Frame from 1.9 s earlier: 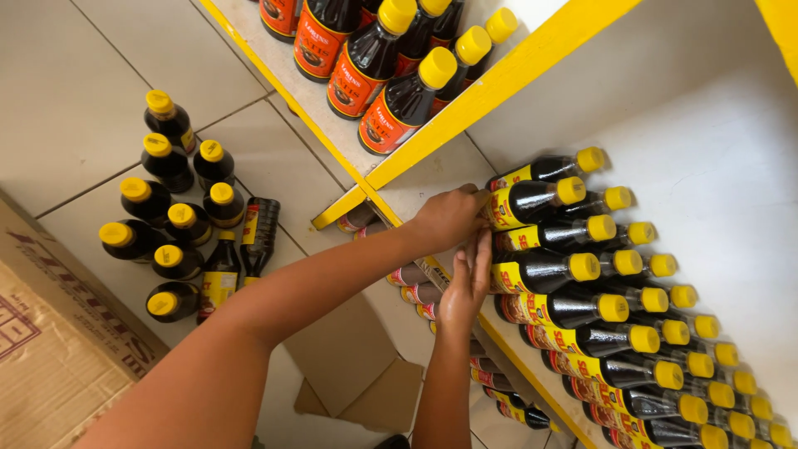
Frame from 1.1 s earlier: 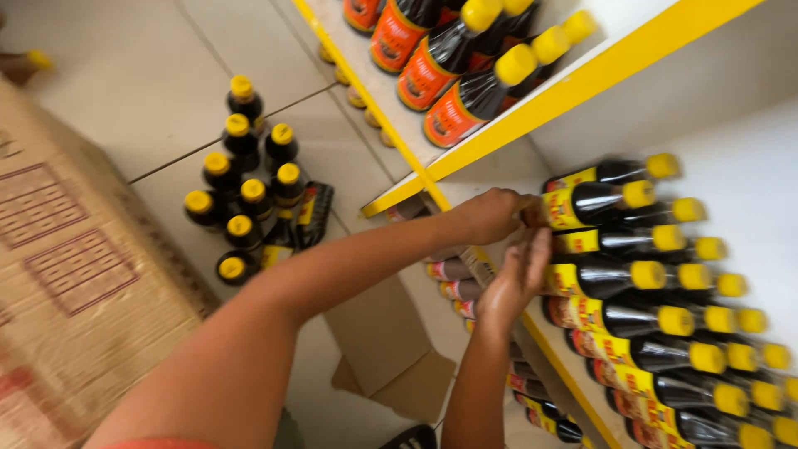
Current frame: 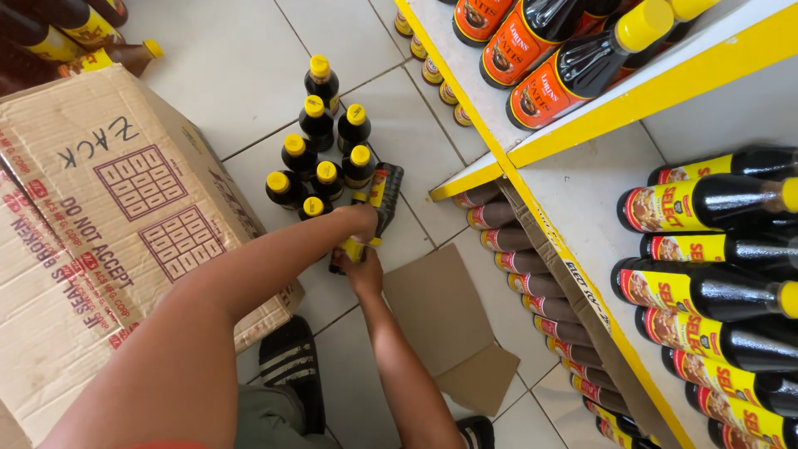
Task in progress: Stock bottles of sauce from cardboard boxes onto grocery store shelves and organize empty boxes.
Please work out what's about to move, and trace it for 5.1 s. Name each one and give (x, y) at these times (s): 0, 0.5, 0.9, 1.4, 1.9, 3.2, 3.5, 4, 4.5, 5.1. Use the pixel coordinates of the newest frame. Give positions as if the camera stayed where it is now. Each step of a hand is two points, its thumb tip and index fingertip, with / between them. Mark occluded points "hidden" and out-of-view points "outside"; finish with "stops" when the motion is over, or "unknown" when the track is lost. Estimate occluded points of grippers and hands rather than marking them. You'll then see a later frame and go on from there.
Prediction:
dark sauce bottle with yellow cap and label: (353, 249) (355, 259) (387, 255) (564, 303) (711, 320) (726, 274) (722, 273) (701, 257) stops
dark sauce bottle with yellow cap and label: (383, 196) (383, 196) (383, 196) (383, 196) (383, 196) (383, 196) (383, 196) (383, 196) (404, 185) (389, 204)
left hand: (357, 238)/(357, 232) (350, 257)/(347, 249) (378, 270)/(360, 255) (496, 300)/(504, 251) (623, 313)/(632, 259) (638, 278)/(653, 236) (640, 276)/(648, 236) (435, 260)/(439, 239) (437, 217)/(436, 215) (411, 221)/(423, 203)
right hand: (341, 255)/(358, 249) (349, 271)/(358, 268) (373, 281)/(383, 264) (482, 289)/(517, 269) (587, 304)/(649, 299) (596, 297)/(642, 282) (599, 299)/(642, 282) (493, 254)/(505, 242) (397, 232)/(386, 227) (406, 237)/(395, 231)

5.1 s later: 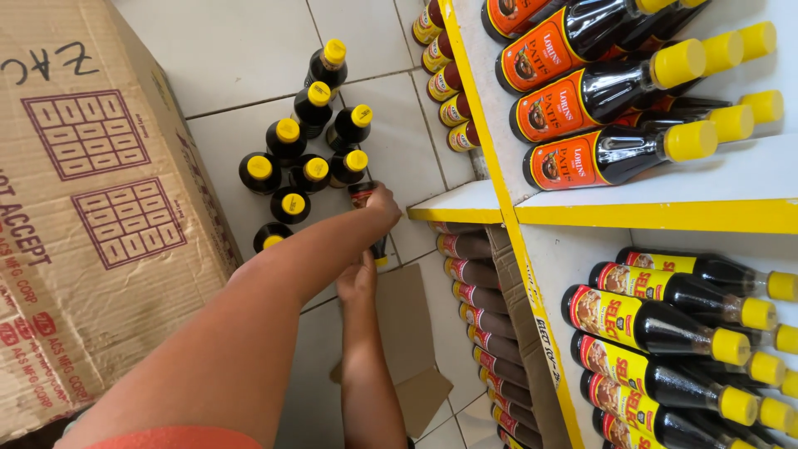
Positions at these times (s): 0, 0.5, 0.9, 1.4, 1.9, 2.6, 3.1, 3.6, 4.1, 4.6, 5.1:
dark sauce bottle with yellow cap and label: (370, 215) (378, 236) (417, 275) (636, 367) (663, 326) (660, 301) (671, 262) (676, 249) (675, 245) (696, 229) (696, 229)
left hand: (374, 229)/(388, 214) (368, 236)/(379, 220) (397, 276)/(413, 247) (537, 337)/(579, 289) (597, 328)/(641, 271) (577, 300)/(595, 266) (598, 268)/(615, 236) (621, 244)/(637, 209) (627, 235)/(630, 209) (553, 308)/(557, 297) (306, 278)/(317, 250)
right hand: (366, 244)/(355, 236) (374, 256)/(378, 248) (415, 286)/(437, 269) (541, 360)/(593, 345) (559, 342)/(612, 330) (574, 339)/(593, 309) (609, 307)/(612, 270) (646, 284)/(624, 239) (655, 278)/(626, 229) (580, 350)/(578, 295) (293, 269)/(311, 244)

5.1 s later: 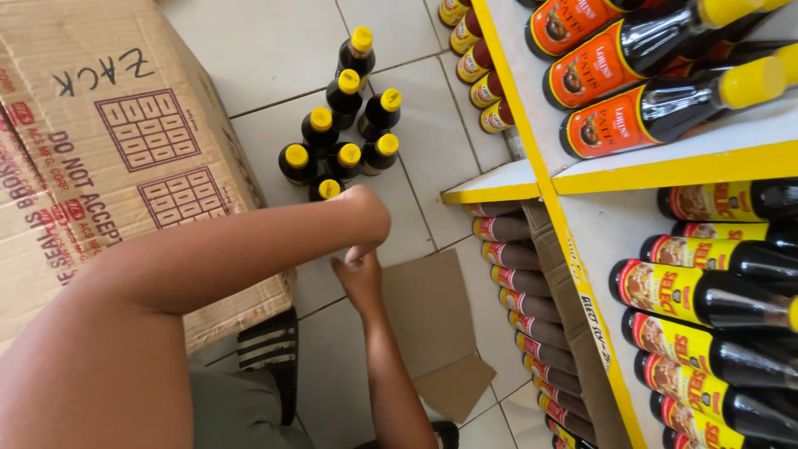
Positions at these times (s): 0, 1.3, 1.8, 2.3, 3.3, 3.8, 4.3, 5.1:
dark sauce bottle with yellow cap and label: hidden (403, 222) (403, 236) (431, 241) (680, 319) (707, 286) (714, 284) (730, 242)
left hand: (348, 261)/(358, 237) (401, 203)/(388, 207) (380, 244)/(400, 215) (403, 256)/(419, 225) (596, 319)/(611, 285) (623, 299)/(627, 250) (618, 291)/(642, 256) (641, 271)/(662, 235)
right hand: (337, 254)/(352, 232) (408, 243)/(419, 225) (384, 252)/(408, 238) (409, 254)/(424, 239) (597, 329)/(625, 319) (602, 330)/(638, 309) (619, 327)/(641, 296) (672, 284)/(665, 244)

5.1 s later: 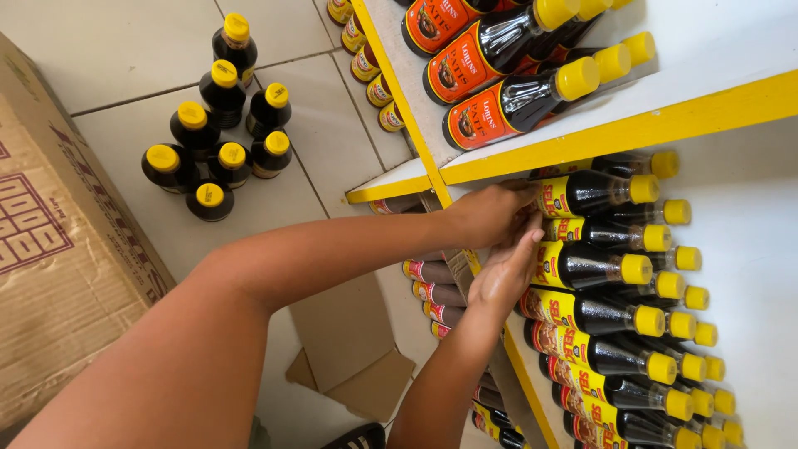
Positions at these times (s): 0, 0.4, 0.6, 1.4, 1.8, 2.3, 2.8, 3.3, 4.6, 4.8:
dark sauce bottle with yellow cap and label: (209, 200) (209, 200) (209, 200) (229, 214) (260, 218) (293, 223) (320, 226) (348, 222) (545, 228) (551, 228)
left hand: (523, 229)/(538, 195) (495, 237)/(502, 217) (425, 228)/(432, 222) (221, 209)/(227, 195) (288, 240)/(297, 227) (323, 240)/(326, 232) (293, 246)/(312, 213) (326, 243)/(343, 213) (496, 250)/(510, 202) (487, 248)/(497, 216)
right hand: (542, 234)/(539, 202) (521, 255)/(529, 223) (466, 264)/(479, 247) (214, 232)/(242, 199) (269, 230)/(288, 216) (303, 236)/(330, 220) (306, 246)/(338, 225) (331, 241)/(353, 229) (484, 271)/(516, 262) (477, 270)/(509, 260)

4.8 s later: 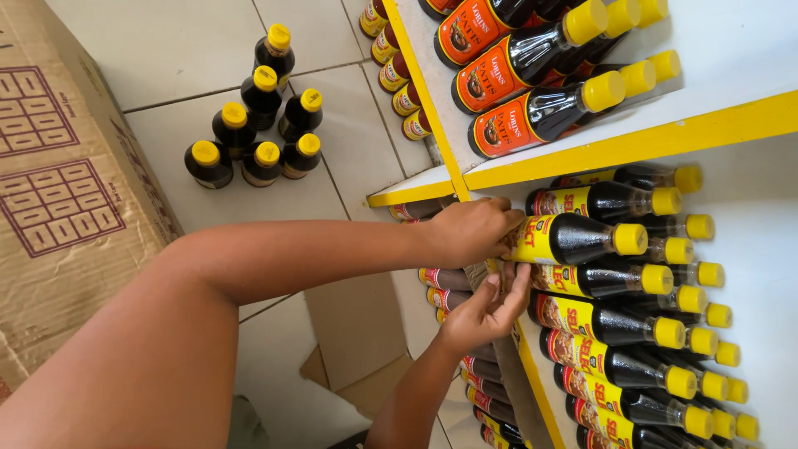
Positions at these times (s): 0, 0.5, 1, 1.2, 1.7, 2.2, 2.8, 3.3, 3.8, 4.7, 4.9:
dark sauce bottle with yellow cap and label: (571, 238) (576, 233) (575, 226) (573, 217) (499, 293) stops
left hand: (504, 256)/(514, 224) (510, 239)/(520, 221) (510, 235)/(518, 217) (502, 240)/(510, 216) (394, 278)/(392, 273) (471, 308)/(446, 324) (456, 300)/(440, 317) (445, 306)/(433, 319) (415, 314)/(419, 319) outside outside
right hand: (494, 278)/(526, 268) (493, 273)/(527, 258) (485, 269)/(516, 251) (486, 275)/(509, 257) (390, 297)/(399, 276) outside/(457, 440) outside outside outside outside outside

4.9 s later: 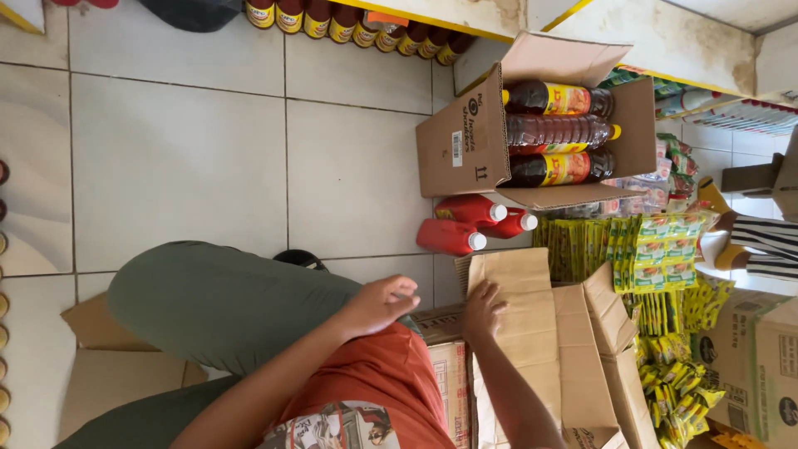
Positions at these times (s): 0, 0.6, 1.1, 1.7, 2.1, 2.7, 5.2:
long flat cardboard sheet: (517, 343) (467, 346) (240, 327) outside (53, 422) (100, 380) hidden
left hand: (417, 303)/(415, 290) (380, 297)/(365, 222) outside outside outside outside outside
right hand: (472, 309)/(492, 281) (478, 310)/(480, 303) (402, 313)/(391, 231) (166, 281)/(126, 230) (276, 235)/(297, 197) (291, 197)/(298, 184) unknown

